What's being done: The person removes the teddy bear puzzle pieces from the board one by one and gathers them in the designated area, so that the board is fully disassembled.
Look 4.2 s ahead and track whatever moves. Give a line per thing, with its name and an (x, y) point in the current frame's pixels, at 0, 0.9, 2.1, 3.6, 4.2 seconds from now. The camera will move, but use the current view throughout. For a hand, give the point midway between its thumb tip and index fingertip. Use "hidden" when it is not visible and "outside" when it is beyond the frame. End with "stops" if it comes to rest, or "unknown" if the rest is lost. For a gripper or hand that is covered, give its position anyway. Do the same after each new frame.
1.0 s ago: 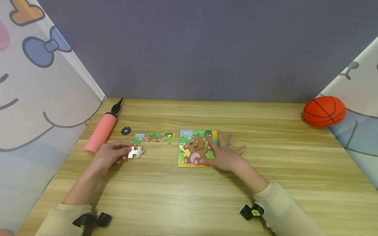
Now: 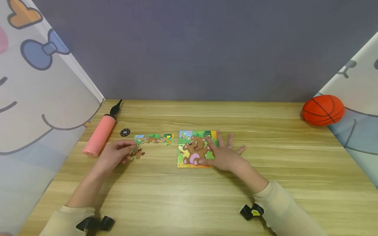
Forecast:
left hand: (132, 148) (159, 152) (191, 148) (197, 147) (197, 144)

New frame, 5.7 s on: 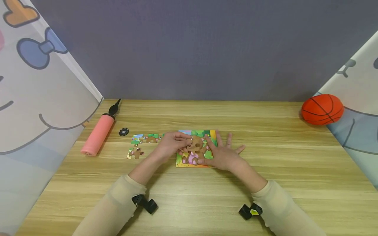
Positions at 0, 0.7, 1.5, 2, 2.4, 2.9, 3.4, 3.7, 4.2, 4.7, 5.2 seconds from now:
puzzle piece with bear face and chest: (196, 145) (187, 146) (165, 147) (157, 147) (152, 150) stops
left hand: (191, 142) (181, 143) (160, 144) (151, 145) (146, 147) (146, 148) (145, 149) (144, 148) (155, 145) (172, 145) (186, 148)

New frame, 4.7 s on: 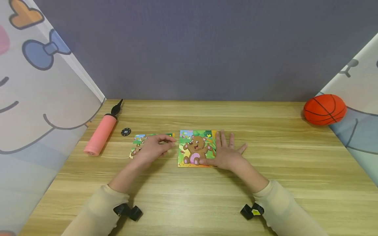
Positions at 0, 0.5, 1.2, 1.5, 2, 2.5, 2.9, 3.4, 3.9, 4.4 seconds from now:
puzzle piece with bear paw and green leaves: (210, 148) (210, 148) (210, 148) (210, 148) (210, 148) (210, 147) (210, 147) (210, 147) (209, 145) (197, 143)
left hand: (174, 145) (188, 148) (201, 149) (206, 148) (206, 148) (205, 146) (204, 146) (206, 146) (204, 144) (191, 141)

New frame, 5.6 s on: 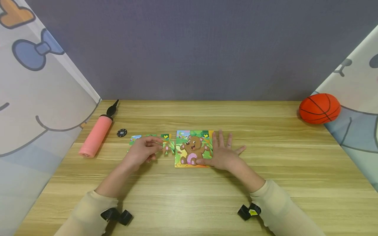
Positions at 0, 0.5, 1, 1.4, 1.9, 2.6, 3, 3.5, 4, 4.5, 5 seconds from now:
yellow corner puzzle piece with bear foot: (182, 160) (182, 160) (182, 160) (182, 160) (182, 160) (182, 160) (182, 160) (184, 158) (183, 157) (182, 155) (171, 155)
left hand: (160, 147) (157, 150) (158, 151) (166, 152) (177, 157) (184, 158) (184, 158) (183, 158) (183, 156) (179, 151) (169, 150)

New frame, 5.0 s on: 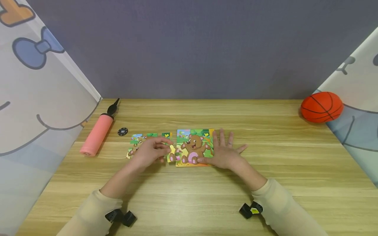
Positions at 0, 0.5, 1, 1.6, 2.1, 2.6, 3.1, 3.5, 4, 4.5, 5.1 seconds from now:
yellow corner puzzle piece with bear foot: (172, 154) (164, 154) (150, 156) (134, 163) (127, 170) stops
left hand: (170, 149) (160, 149) (145, 152) (128, 157) (125, 164) (125, 163) (136, 157) (157, 155) (176, 153) (189, 156) (192, 159)

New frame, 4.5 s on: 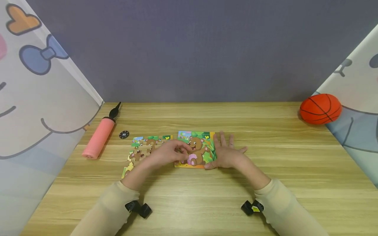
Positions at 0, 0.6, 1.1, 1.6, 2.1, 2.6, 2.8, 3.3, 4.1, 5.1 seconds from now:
puzzle piece with pink belly and bear leg: (195, 161) (195, 161) (196, 159) (195, 157) (185, 159) (174, 161) (168, 161) (158, 165) (149, 170) (150, 172)
left hand: (189, 157) (192, 161) (191, 159) (189, 156) (178, 157) (167, 160) (161, 160) (150, 163) (141, 169) (152, 161)

